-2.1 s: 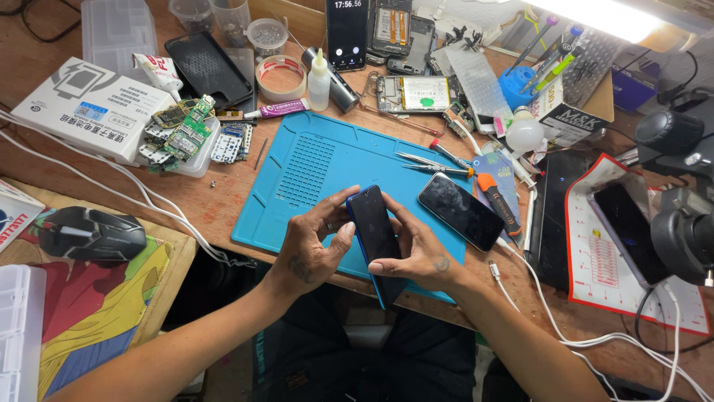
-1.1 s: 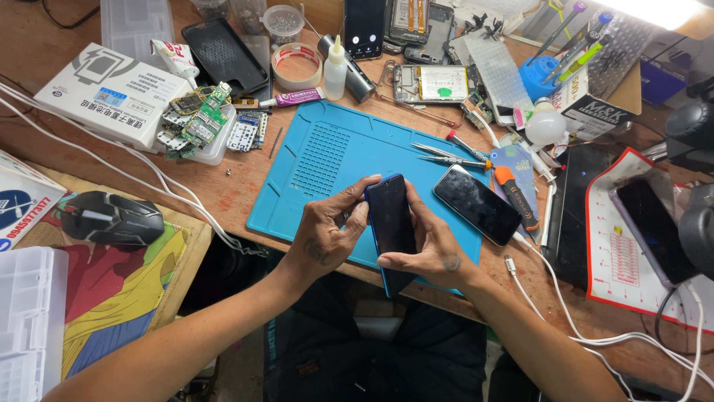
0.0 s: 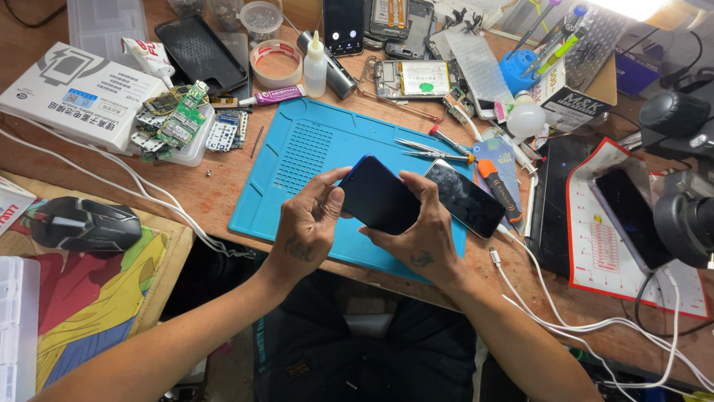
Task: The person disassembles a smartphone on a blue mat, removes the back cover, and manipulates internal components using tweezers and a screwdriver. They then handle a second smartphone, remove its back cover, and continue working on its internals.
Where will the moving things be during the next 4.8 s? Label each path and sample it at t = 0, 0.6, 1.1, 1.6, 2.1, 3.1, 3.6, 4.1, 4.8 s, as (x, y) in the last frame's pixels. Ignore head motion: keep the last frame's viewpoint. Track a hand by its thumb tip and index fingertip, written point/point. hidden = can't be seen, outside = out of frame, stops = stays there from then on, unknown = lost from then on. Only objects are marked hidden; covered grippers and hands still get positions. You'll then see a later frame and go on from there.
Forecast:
blue smartphone with black screen: (379, 198) (383, 194) (376, 207) (376, 212) (376, 216) (394, 191) (378, 192) (351, 175) (332, 179)
left hand: (343, 192)/(352, 170) (348, 209)/(356, 167) (352, 208)/(360, 161) (354, 207)/(363, 167) (356, 210)/(364, 170) (377, 225)/(379, 200) (346, 194)/(354, 179) (362, 187)/(299, 136) (359, 194)/(295, 123)
right hand: (362, 232)/(406, 177) (364, 229)/(407, 176) (361, 249)/(382, 184) (360, 255)/(383, 173) (358, 260)/(386, 174) (384, 219)/(402, 168) (397, 210)/(395, 193) (366, 220)/(372, 198) (375, 234)/(365, 211)

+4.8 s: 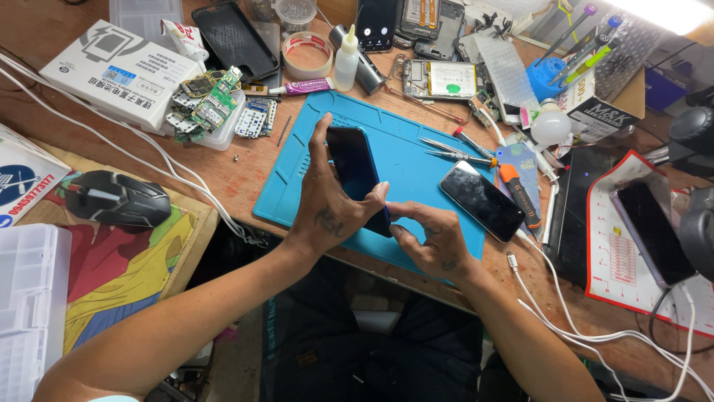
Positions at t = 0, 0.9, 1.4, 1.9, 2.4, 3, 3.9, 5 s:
blue smartphone with black screen: (357, 173) (354, 172) (351, 176) (352, 179) (352, 181) (360, 183) (367, 188) (381, 181)
left hand: (383, 190)/(326, 115) (386, 189)/(325, 119) (385, 192)/(320, 127) (386, 196)/(324, 131) (380, 200)/(323, 130) (391, 203)/(330, 135) (383, 182)/(344, 130) (404, 226)/(344, 146)
right hand: (395, 231)/(386, 207) (396, 223)/(386, 207) (395, 218)/(388, 205) (394, 224)/(387, 209) (388, 226)/(383, 219) (390, 222)/(390, 216) (397, 215)/(398, 194) (405, 205)/(405, 177)

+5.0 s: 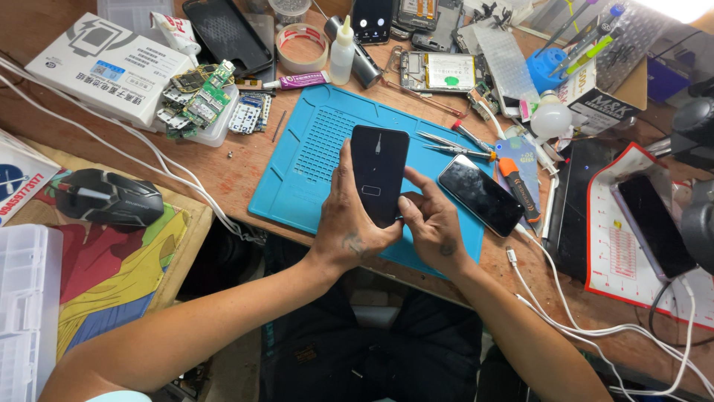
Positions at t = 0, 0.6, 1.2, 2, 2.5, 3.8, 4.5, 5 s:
blue smartphone with black screen: (378, 176) (383, 190) (395, 197) (404, 189) (401, 191) (384, 197) (378, 211) (379, 220)
left hand: (403, 223)/(341, 140) (404, 236)/(348, 153) (412, 244)/(359, 158) (397, 231)/(377, 148) (386, 237)/(384, 149) (368, 229)/(382, 165) (355, 238)/(393, 181) (351, 241)/(401, 192)
right hand: (403, 200)/(403, 172) (411, 193)/(416, 157) (425, 188)/(431, 156) (452, 176)/(446, 164) (452, 180)/(445, 170) (426, 190)/(425, 173) (428, 195)/(417, 187) (429, 208)/(417, 201)

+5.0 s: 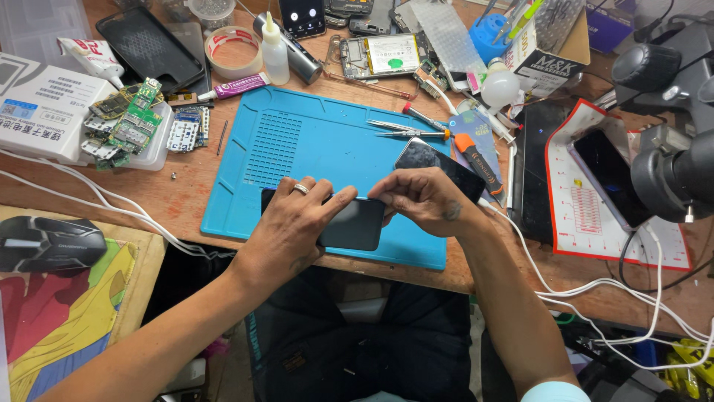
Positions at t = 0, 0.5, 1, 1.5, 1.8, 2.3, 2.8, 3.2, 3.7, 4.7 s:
blue smartphone with black screen: (335, 221) (324, 153) (307, 146) (307, 158) (309, 167) (328, 188) (337, 180) (335, 177) (341, 189) (353, 196)
left hand: (311, 246)/(350, 189) (320, 184)/(270, 107) (343, 182)/(285, 127) (312, 171)/(296, 165) (296, 168)/(300, 172) (319, 192)/(317, 190) (339, 187)/(309, 162) (360, 221)/(298, 150) (365, 234)/(308, 161) (369, 242)/(318, 168)
right hand: (384, 201)/(371, 196) (392, 176)/(389, 168) (365, 197)/(372, 188) (356, 201)/(364, 189) (355, 203)/(361, 182) (363, 187)/(355, 180) (371, 177)/(359, 168) (363, 185)/(354, 176) (370, 181)/(369, 157) (393, 164)/(381, 153)

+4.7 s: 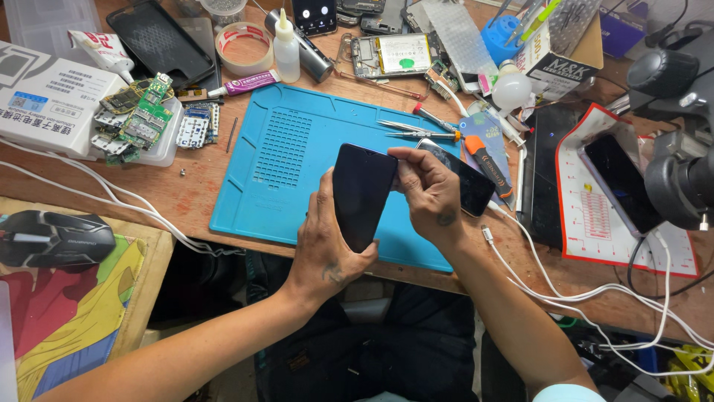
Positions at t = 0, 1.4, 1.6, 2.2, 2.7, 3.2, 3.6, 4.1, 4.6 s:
blue smartphone with black screen: (361, 197) (345, 172) (348, 177) (375, 166) (377, 168) (361, 178) (357, 181) (362, 192) (360, 184)
left hand: (377, 243)/(327, 167) (370, 218)/(313, 143) (371, 214)/(317, 145) (365, 233)/(368, 163) (366, 233)/(371, 169) (338, 177)/(338, 123) (335, 167)/(334, 134) (332, 164)/(344, 153) (340, 177)/(343, 134)
right hand: (402, 164)/(391, 154) (376, 208)/(356, 186) (375, 204)/(359, 174) (374, 206)/(366, 156) (371, 219)/(369, 150) (355, 242)/(368, 149) (352, 244)/(370, 151) (354, 247)/(368, 153) (355, 250)/(363, 151)

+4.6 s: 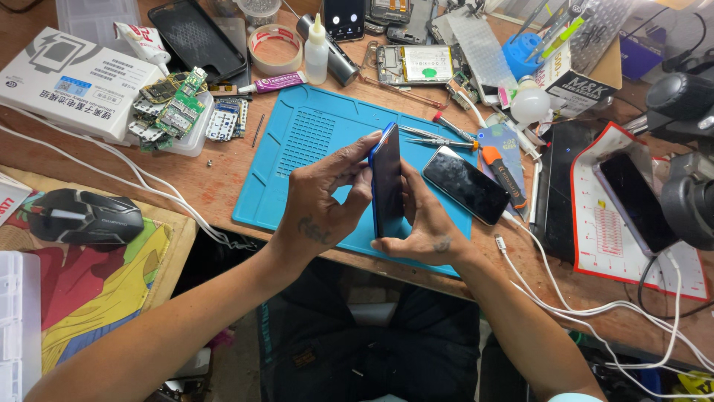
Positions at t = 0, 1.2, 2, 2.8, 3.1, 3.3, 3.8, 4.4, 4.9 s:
blue smartphone with black screen: (386, 184) (390, 182) (384, 196) (375, 204) (382, 191) (382, 189) (389, 186) (393, 190) (396, 183)
blue phone back cover: hidden hidden hidden hidden (374, 206) (377, 206) (379, 215) (362, 222) (354, 216)
left hand: (369, 176)/(376, 136) (367, 172)/(372, 140) (350, 170)/(368, 151) (338, 166)/(349, 171) (365, 190)/(348, 145) (369, 198)/(348, 146) (363, 187)/(352, 155) (352, 186)/(347, 162) (332, 180)/(334, 157)
right hand: (375, 248)/(388, 154) (377, 240)/(402, 150) (408, 240)/(390, 162) (392, 240)/(390, 182) (396, 225)/(390, 179) (402, 214)/(389, 180) (417, 192)/(395, 189) (414, 189)/(400, 199) (419, 180)/(404, 192)

